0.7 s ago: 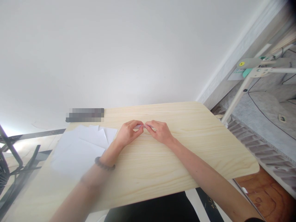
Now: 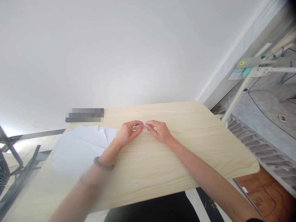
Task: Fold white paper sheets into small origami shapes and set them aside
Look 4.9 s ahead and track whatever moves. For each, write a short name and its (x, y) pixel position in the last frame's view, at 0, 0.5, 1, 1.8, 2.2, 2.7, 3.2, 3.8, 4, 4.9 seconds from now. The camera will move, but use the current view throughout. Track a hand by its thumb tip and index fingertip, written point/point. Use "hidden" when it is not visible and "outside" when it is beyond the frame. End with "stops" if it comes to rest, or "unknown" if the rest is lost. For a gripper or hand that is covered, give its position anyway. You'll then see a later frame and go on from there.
right hand: (148, 127)/(145, 126) (148, 128)/(145, 127) (149, 128)/(145, 127) (151, 125)/(147, 124) (151, 124)/(148, 124) (148, 128)/(145, 128) (148, 126)/(146, 129) (150, 125)/(149, 122) (149, 128)/(148, 120) (149, 127)/(146, 129)

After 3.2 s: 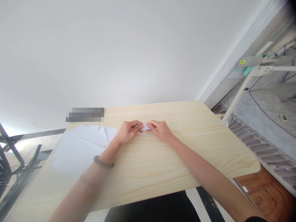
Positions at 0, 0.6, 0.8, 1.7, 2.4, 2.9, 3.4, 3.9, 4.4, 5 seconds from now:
left hand: (142, 126)/(144, 128) (142, 128)/(143, 122) (142, 126)/(143, 121) (143, 126)/(145, 127) (143, 130)/(143, 130) (141, 128)/(143, 130) (143, 131)/(142, 133) (141, 131)/(143, 132) (143, 130)/(141, 136) (144, 129)/(142, 134)
right hand: (148, 126)/(146, 128) (151, 124)/(149, 121) (149, 127)/(148, 120) (149, 126)/(146, 128) stops

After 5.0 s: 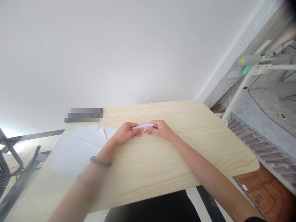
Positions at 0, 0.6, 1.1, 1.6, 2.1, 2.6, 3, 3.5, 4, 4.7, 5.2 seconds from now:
left hand: (143, 129)/(141, 134) (143, 129)/(142, 134) (142, 128)/(141, 128) (140, 126)/(141, 127) (140, 127)/(140, 126) (139, 130)/(141, 129) (140, 128)/(141, 129) (138, 128)/(139, 128) (139, 129)/(141, 129) (141, 131)/(143, 131) (144, 132)/(146, 130)
right hand: (147, 128)/(145, 128) (147, 129)/(145, 129) (147, 128)/(146, 128) (149, 125)/(145, 128) (150, 126)/(147, 125) (151, 129)/(148, 129) (151, 128)/(149, 128) (150, 129)/(149, 129) (153, 126)/(149, 127) (150, 128)/(148, 126) (148, 131)/(146, 130)

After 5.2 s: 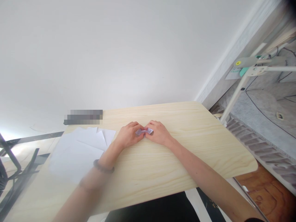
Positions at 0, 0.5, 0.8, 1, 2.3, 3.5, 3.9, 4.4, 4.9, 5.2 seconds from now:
small white origami boat: (144, 131) (145, 131) (144, 129) (143, 126) (142, 129) (141, 125) (142, 125) (147, 120) (175, 107) (183, 107)
left hand: (143, 134)/(145, 131) (144, 133)/(145, 131) (143, 130)/(141, 129) (141, 128)/(138, 127) (141, 132)/(142, 128) (139, 130)/(138, 123) (135, 126)/(136, 124) (138, 128)/(138, 123) unknown
right hand: (147, 133)/(145, 132) (146, 133)/(146, 132) (147, 133)/(147, 128) (151, 128)/(149, 129) (147, 130)/(146, 128) (149, 126)/(147, 122) (152, 123)/(149, 123) (157, 118)/(155, 118) (184, 107)/(182, 107) (192, 107)/(190, 106)

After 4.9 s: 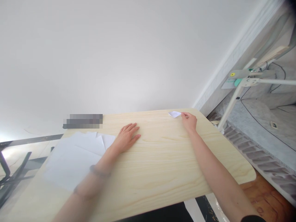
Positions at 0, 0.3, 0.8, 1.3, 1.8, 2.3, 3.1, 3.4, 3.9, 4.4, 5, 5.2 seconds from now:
small white origami boat: (175, 114) (182, 114) (180, 113) (181, 114) (179, 113) (179, 114) (182, 114) stops
white paper sheet: (80, 163) (80, 163) (80, 163) (80, 163) (80, 163) (80, 163) (80, 163) (80, 163) (81, 169) (84, 166) (107, 152) (123, 145)
right hand: (183, 114)/(181, 113) (190, 114)/(189, 113) (186, 115)/(187, 112) (165, 120)/(164, 115) (173, 118)/(177, 111) (174, 118)/(179, 111) (161, 124)/(163, 116) (144, 134)/(142, 129) (142, 135)/(140, 129) (143, 135)/(140, 130) (142, 135)/(140, 130) (148, 127)/(141, 130)

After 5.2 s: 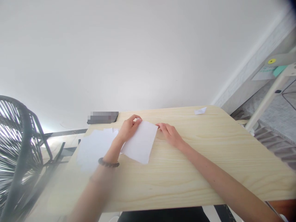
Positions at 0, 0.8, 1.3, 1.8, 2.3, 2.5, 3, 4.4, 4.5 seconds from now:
white paper sheet: (140, 141) (153, 130) (155, 137) (156, 134) (157, 135) (156, 134) (156, 135) (155, 137) (157, 139)
left hand: (142, 120)/(141, 122) (147, 125)/(150, 124) (149, 126)/(150, 127) (149, 126)/(151, 125) (151, 129)/(151, 128) (150, 127)/(151, 129) (151, 127)/(151, 129) (151, 129)/(152, 130) (153, 130)/(153, 131)
right hand: (162, 125)/(155, 127) (161, 129)/(156, 125) (166, 129)/(157, 127) (161, 128)/(159, 125) (160, 128)/(159, 126) (161, 128)/(159, 127) (161, 128)/(159, 128) (158, 131)/(156, 131) (157, 131)/(155, 130)

